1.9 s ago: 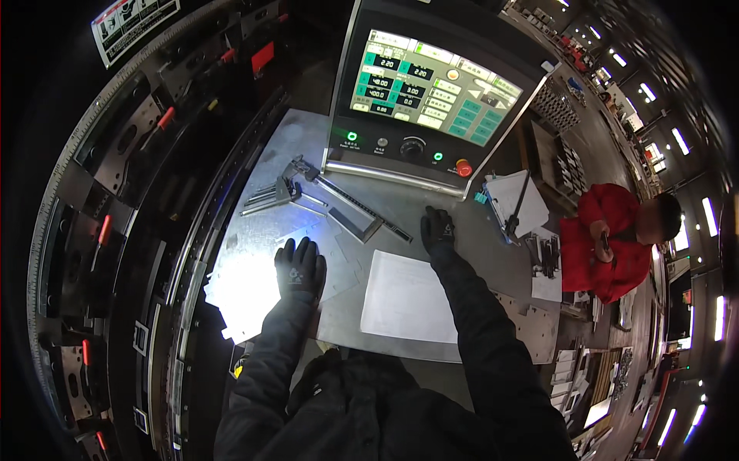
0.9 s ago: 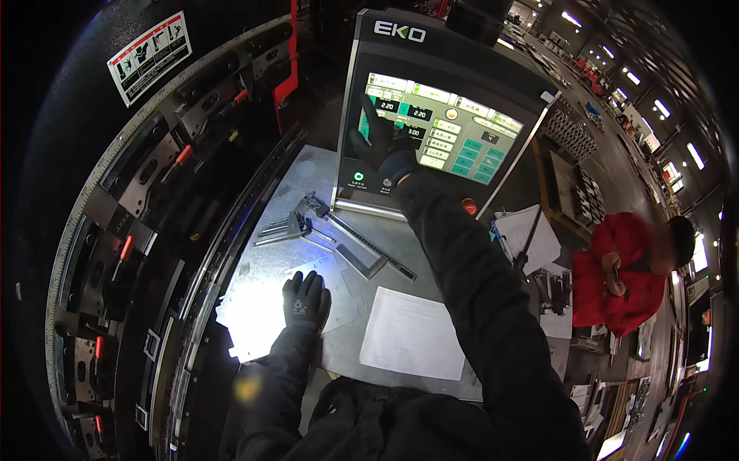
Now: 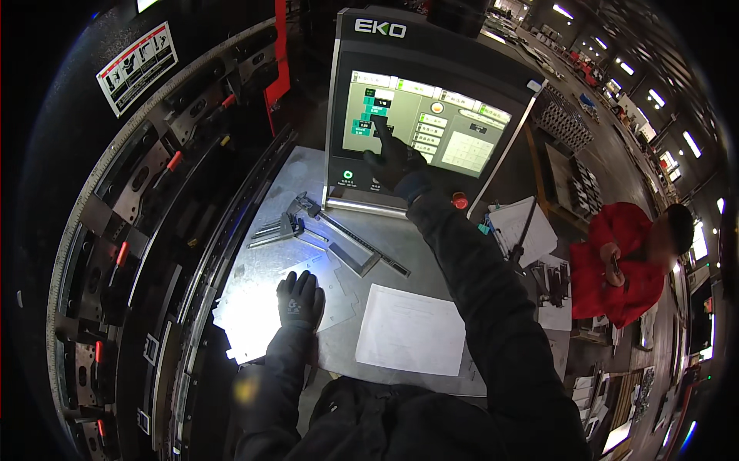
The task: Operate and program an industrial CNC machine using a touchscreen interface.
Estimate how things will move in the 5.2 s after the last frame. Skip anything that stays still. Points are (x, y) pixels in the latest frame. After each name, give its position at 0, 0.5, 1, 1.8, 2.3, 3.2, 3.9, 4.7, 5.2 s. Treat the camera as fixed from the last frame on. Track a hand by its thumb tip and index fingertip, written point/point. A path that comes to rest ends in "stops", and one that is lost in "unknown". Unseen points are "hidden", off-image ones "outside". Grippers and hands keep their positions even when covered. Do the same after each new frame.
right hand: (369, 148)/(376, 112) (434, 190)/(450, 158) (446, 177)/(463, 149) (450, 188)/(466, 164) (452, 190)/(467, 167) (433, 173)/(447, 143) (376, 180)/(385, 145) (427, 149)/(446, 121) (347, 128)/(355, 91)

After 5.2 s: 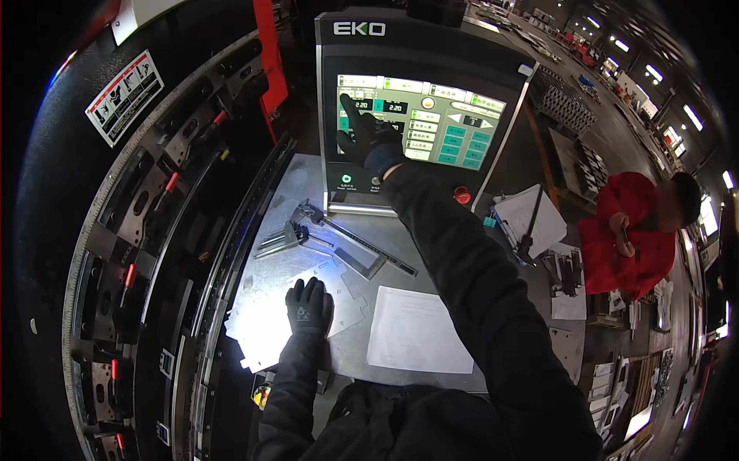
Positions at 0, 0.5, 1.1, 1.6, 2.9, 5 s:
right hand: (342, 131)/(347, 94) (356, 139)/(365, 101) (412, 172)/(426, 141) (448, 171)/(463, 142) (432, 144)/(449, 114) (383, 182)/(387, 147)

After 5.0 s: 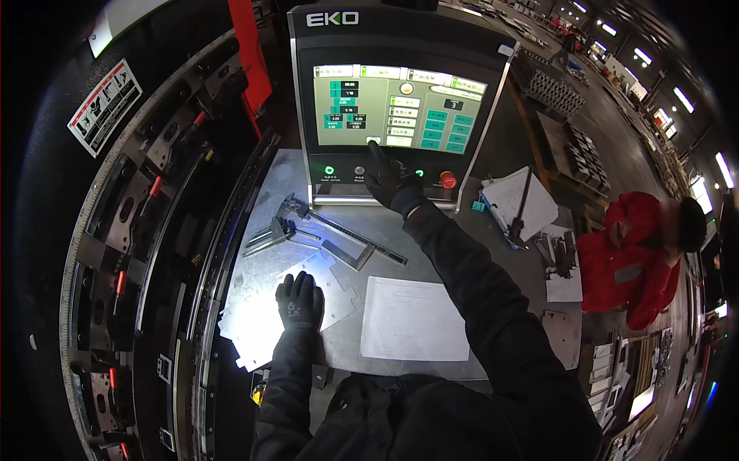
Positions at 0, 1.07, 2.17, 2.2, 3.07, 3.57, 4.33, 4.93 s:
right hand: (368, 172)/(371, 136) (389, 136)/(402, 99) (341, 125)/(348, 87) (341, 125)/(347, 87) (435, 158)/(447, 127) (441, 166)/(455, 140) (421, 137)/(435, 105) (386, 160)/(392, 126)

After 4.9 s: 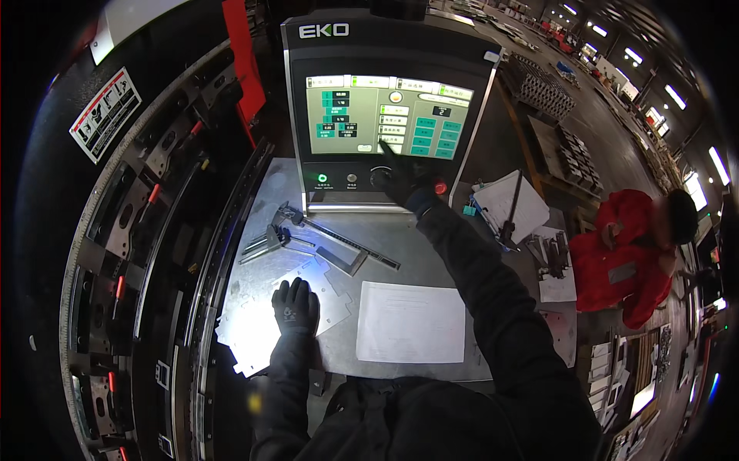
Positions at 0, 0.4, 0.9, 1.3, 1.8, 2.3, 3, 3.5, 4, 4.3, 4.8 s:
right hand: (376, 169)/(381, 135) (357, 178)/(358, 144) (311, 139)/(312, 99) (384, 140)/(401, 107) (360, 145)/(370, 109) (305, 142)/(309, 104) (423, 170)/(440, 141) (417, 175)/(432, 143) (354, 153)/(364, 118) (325, 140)/(331, 101) (419, 173)/(433, 144)

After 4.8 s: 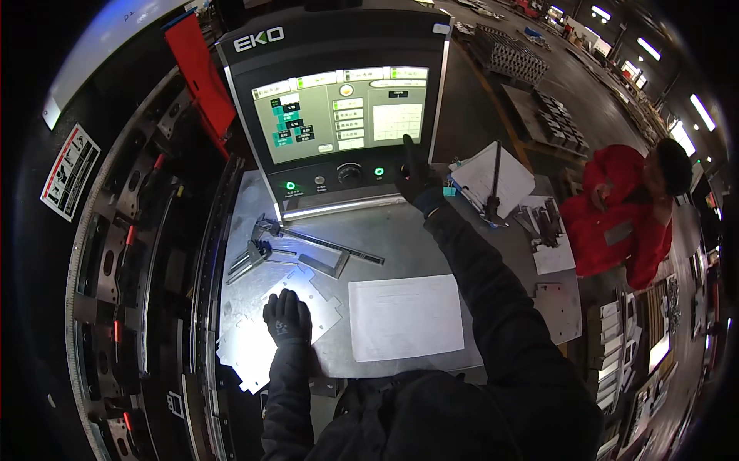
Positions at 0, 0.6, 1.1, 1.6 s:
right hand: (395, 162)/(404, 129) (385, 165)/(391, 132) (408, 163)/(417, 134) (403, 175)/(410, 148)

